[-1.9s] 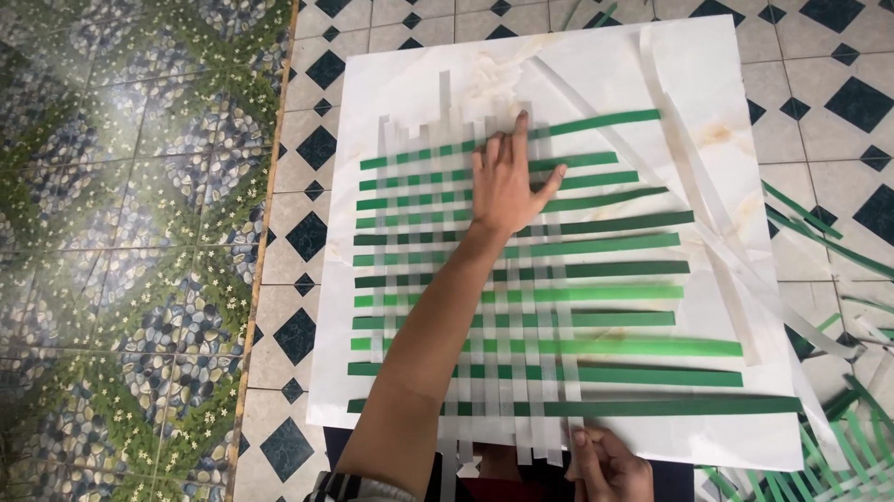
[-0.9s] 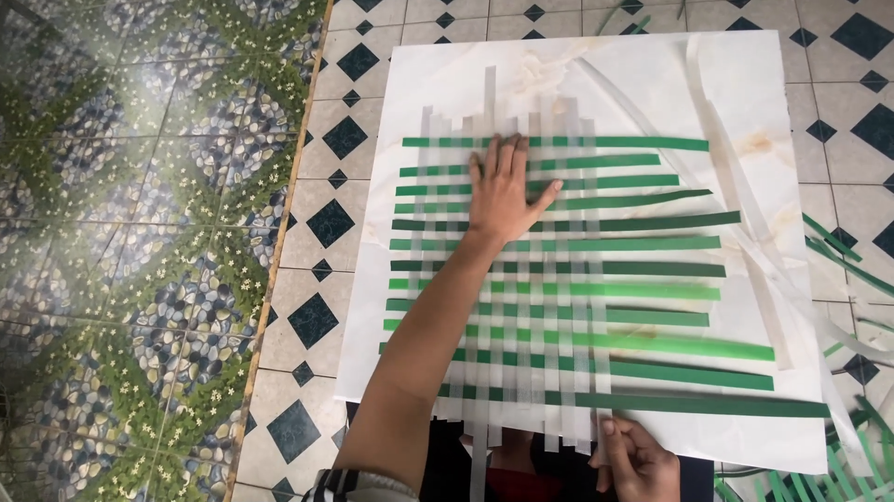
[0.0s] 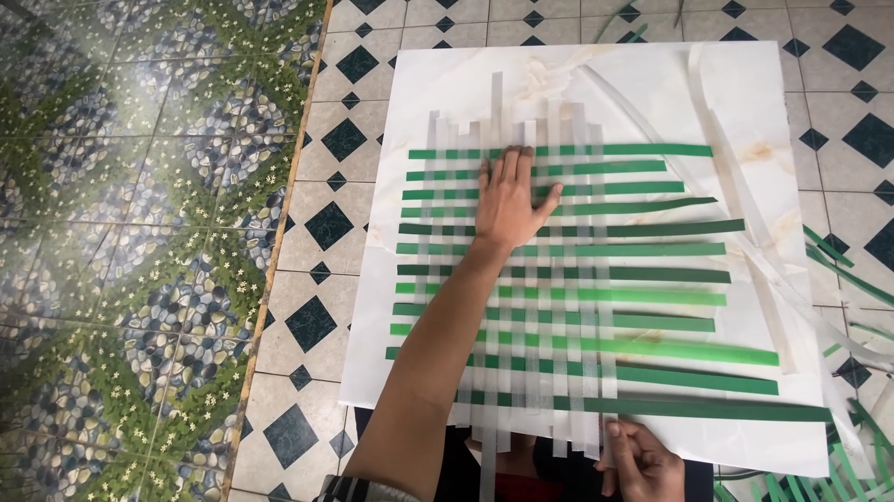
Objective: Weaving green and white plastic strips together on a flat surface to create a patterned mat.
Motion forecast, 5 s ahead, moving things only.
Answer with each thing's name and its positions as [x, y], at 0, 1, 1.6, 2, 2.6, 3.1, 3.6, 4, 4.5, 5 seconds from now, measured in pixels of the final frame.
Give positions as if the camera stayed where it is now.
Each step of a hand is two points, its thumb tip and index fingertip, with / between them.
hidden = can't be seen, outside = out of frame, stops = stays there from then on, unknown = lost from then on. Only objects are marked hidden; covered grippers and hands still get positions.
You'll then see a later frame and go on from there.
left hand: [560, 187]/[531, 155] [558, 186]/[528, 161] [559, 186]/[531, 163] [559, 184]/[531, 160] [560, 186]/[530, 162] [560, 184]/[530, 159] [560, 184]/[531, 157] [561, 185]/[532, 158] [575, 185]/[532, 152] [625, 227]/[553, 147]
right hand: [613, 428]/[599, 432] [614, 429]/[600, 429] [607, 431]/[595, 426] [602, 440]/[595, 455] [605, 438]/[603, 461] [602, 426]/[600, 450] [607, 438]/[610, 461] [603, 436]/[601, 450] [600, 431]/[609, 452] [602, 430]/[615, 458]

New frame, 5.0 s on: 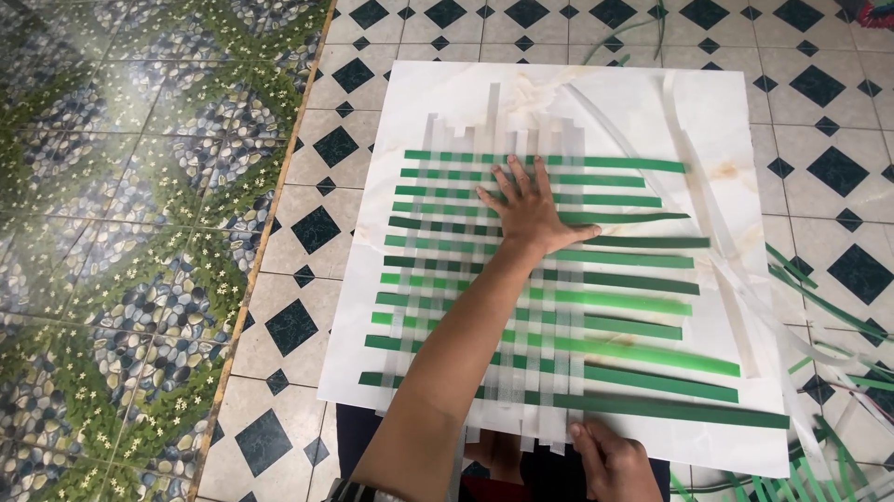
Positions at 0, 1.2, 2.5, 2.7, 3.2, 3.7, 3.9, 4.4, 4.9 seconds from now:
left hand: [602, 234]/[536, 156] [592, 229]/[528, 160] [588, 227]/[524, 160] [589, 227]/[522, 158] [586, 227]/[522, 159] stops
right hand: [576, 430]/[588, 458] [576, 431]/[578, 463] [578, 434]/[577, 439] [579, 433]/[577, 441] [578, 432]/[577, 441] [578, 434]/[574, 437] [577, 434]/[576, 431] [571, 431]/[569, 428] [572, 434]/[563, 431]

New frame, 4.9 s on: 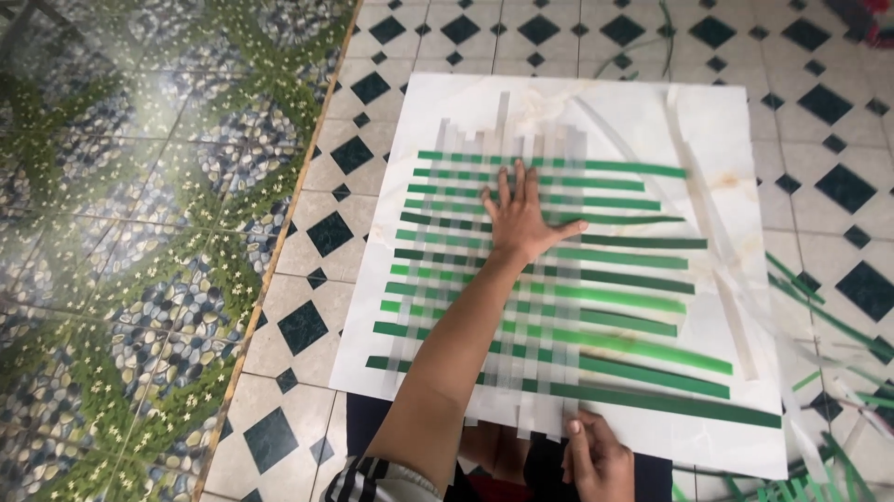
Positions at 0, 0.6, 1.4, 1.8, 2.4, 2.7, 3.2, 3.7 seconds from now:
left hand: [585, 226]/[533, 167] [549, 283]/[526, 213] [501, 323]/[478, 264] [499, 317]/[478, 263] stops
right hand: [574, 424]/[565, 422] [578, 427]/[573, 412] [583, 428]/[575, 407] [574, 416]/[573, 402] [576, 415]/[570, 415] stops

